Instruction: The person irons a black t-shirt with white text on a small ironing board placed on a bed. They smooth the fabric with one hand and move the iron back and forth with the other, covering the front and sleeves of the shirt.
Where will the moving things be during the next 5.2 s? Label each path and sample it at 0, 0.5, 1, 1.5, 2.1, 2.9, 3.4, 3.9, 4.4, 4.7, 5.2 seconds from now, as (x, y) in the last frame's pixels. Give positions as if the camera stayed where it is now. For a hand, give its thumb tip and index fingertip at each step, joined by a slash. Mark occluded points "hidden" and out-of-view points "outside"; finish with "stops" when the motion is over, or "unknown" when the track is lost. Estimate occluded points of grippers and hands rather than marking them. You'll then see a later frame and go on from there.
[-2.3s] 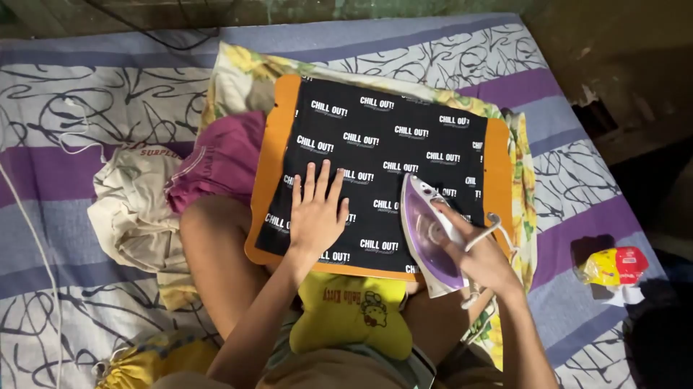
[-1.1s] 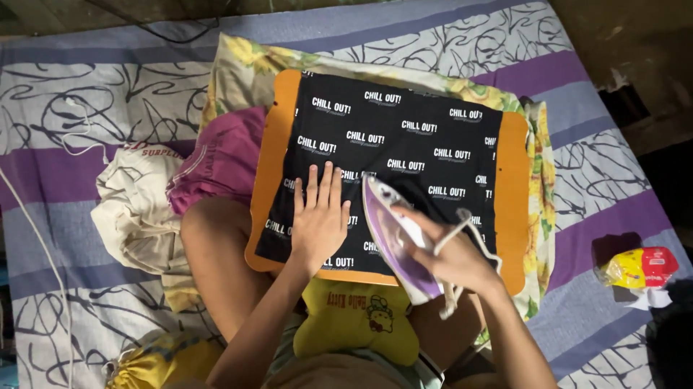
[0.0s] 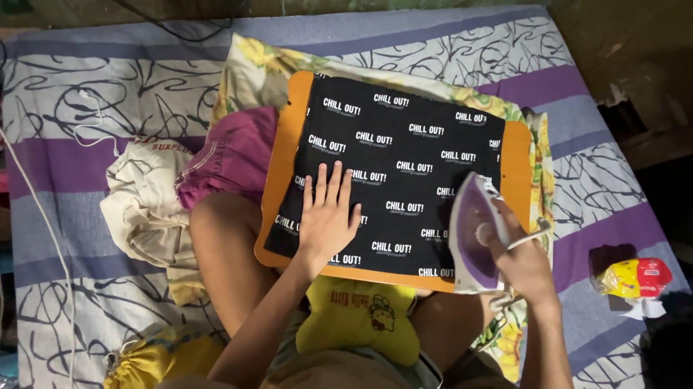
purple and white clothes iron: (479, 236) (448, 246) (430, 184) (438, 163) (390, 231) (407, 223) (461, 197) (480, 181) (475, 224) (473, 229) (490, 187)
left hand: (359, 206)/(349, 173) (376, 236)/(366, 195) (379, 240)/(360, 193) (340, 219)/(324, 185) (300, 194)/(292, 167) (335, 216)/(305, 175) (337, 217)/(311, 179) (372, 220)/(366, 188) (387, 230)/(381, 193) stops
right hand: (473, 242)/(474, 206) (455, 246)/(459, 208) (428, 174)/(434, 140) (427, 155)/(428, 118) (392, 230)/(368, 198) (414, 229)/(394, 188) (464, 190)/(463, 156) (475, 168)/(482, 139) (475, 218)/(482, 186) (473, 225)/(479, 194) (484, 176)/(489, 146)

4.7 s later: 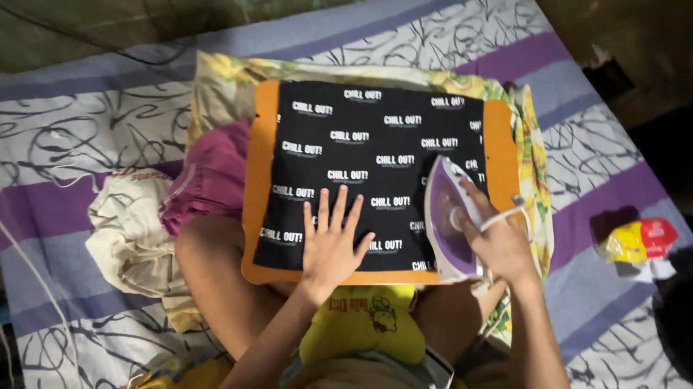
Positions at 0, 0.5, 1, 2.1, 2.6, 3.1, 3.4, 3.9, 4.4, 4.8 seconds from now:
purple and white clothes iron: (456, 221) (468, 176) (503, 205) (530, 205) (535, 216) stops
black t-shirt with white CHILL OUT text: (374, 176) (374, 176) (374, 176) (374, 176) (382, 182) (378, 208) (377, 216) (378, 222) (377, 226) (380, 218)
left hand: (374, 235)/(361, 196) (374, 234)/(362, 196) (375, 235)/(361, 198) (372, 236)/(357, 198) (289, 243)/(268, 228) (266, 326)/(260, 321) (258, 356)/(247, 360) (250, 162)/(230, 137) (230, 152)/(202, 140) (314, 154)/(300, 124)
right hand: (456, 217)/(459, 184) (460, 165)/(463, 134) (501, 199)/(503, 167) (522, 206)/(523, 211) (465, 253)/(483, 236) (487, 319)/(489, 315) (477, 356)/(475, 356) (541, 174)/(544, 177) (542, 189)/(548, 195) (455, 169)/(470, 144)

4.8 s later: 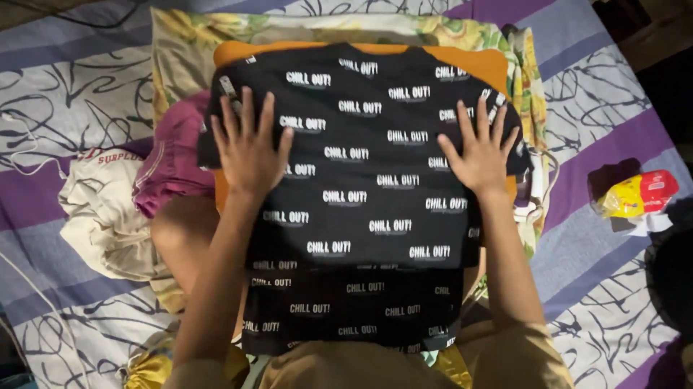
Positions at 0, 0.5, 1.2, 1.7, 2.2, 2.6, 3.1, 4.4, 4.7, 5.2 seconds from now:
black t-shirt with white CHILL OUT text: (364, 194) (361, 194) (346, 199) (351, 197) (332, 199) (334, 199) (332, 197) (327, 187) stops
left hand: (289, 129)/(269, 97) (282, 131)/(263, 98) (254, 136)/(235, 105) (312, 155)/(296, 119) (295, 158)/(280, 121) (295, 157)/(281, 121) (445, 139)/(455, 113) (447, 134)/(448, 94) (447, 137)/(448, 95) (441, 131)/(447, 95)
right hand: (443, 138)/(459, 108) (518, 125)/(536, 106) (520, 181)/(535, 183) (435, 179)/(450, 144) (498, 147)/(507, 149) (527, 129)/(528, 133) (505, 132)/(507, 140) (500, 145)/(502, 126) (484, 133)/(497, 107) (461, 169)/(484, 125)

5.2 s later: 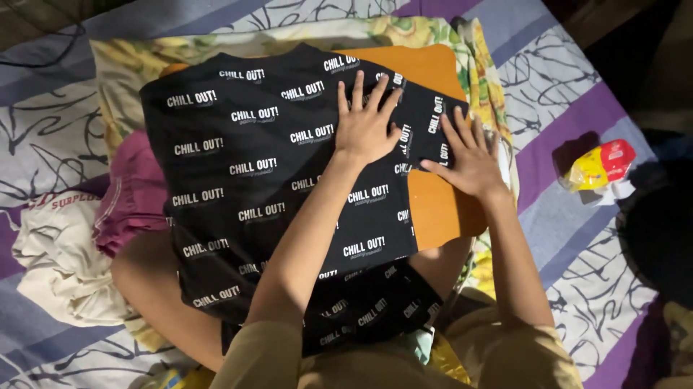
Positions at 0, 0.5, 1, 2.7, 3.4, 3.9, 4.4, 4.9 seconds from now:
purple and white clothes iron: (493, 171) (490, 171) (543, 184) hidden (487, 167) (425, 147) (410, 123) (406, 114)
left hand: (399, 125)/(399, 89) (409, 137)/(417, 104) (401, 150)/(411, 115) outside (489, 358)/(484, 359) (375, 131)/(367, 94) (376, 127)/(369, 96) (372, 115)/(373, 80)
right hand: (422, 161)/(439, 114) (480, 166)/(497, 150) (539, 172)/(552, 163) unknown

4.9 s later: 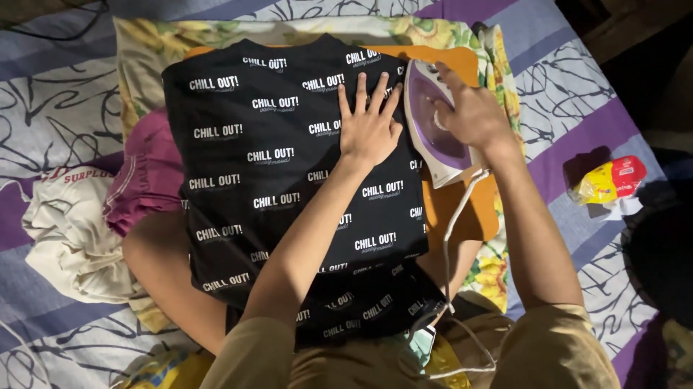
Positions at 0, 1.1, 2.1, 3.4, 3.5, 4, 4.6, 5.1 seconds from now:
purple and white clothes iron: (441, 122) (448, 129) (454, 134) (454, 140) (455, 142) (459, 128) (467, 137) (481, 146)
right hand: (432, 104)/(437, 63) (441, 113)/(435, 74) (443, 122)/(438, 87) (441, 131)/(443, 92) (441, 132)/(443, 93) (440, 120)/(443, 82) (454, 131)/(458, 95) (465, 146)/(469, 109)

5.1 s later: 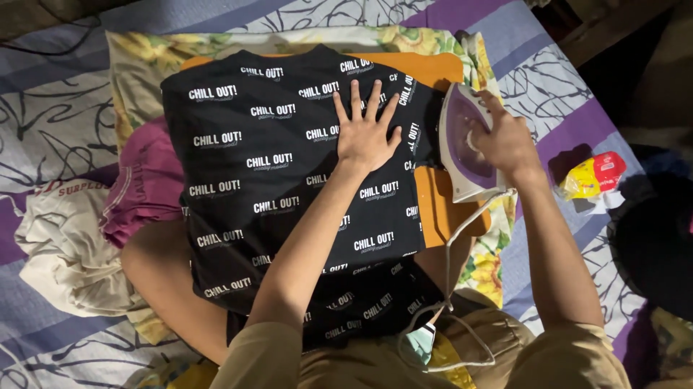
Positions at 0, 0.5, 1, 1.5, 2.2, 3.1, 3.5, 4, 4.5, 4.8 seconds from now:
purple and white clothes iron: (472, 144) (459, 143) (468, 132) (469, 138) (441, 126) (450, 144) (456, 128) (467, 142) (494, 161) (491, 157)
right hand: (457, 143)/(459, 109) (462, 144)/(466, 110) (460, 125)/(463, 93) (465, 139)/(469, 105) (436, 116)/(439, 83) (450, 133)/(454, 100) (454, 120)/(457, 88) (463, 133)/(468, 102) (484, 143)/(490, 110) (476, 142)/(480, 106)

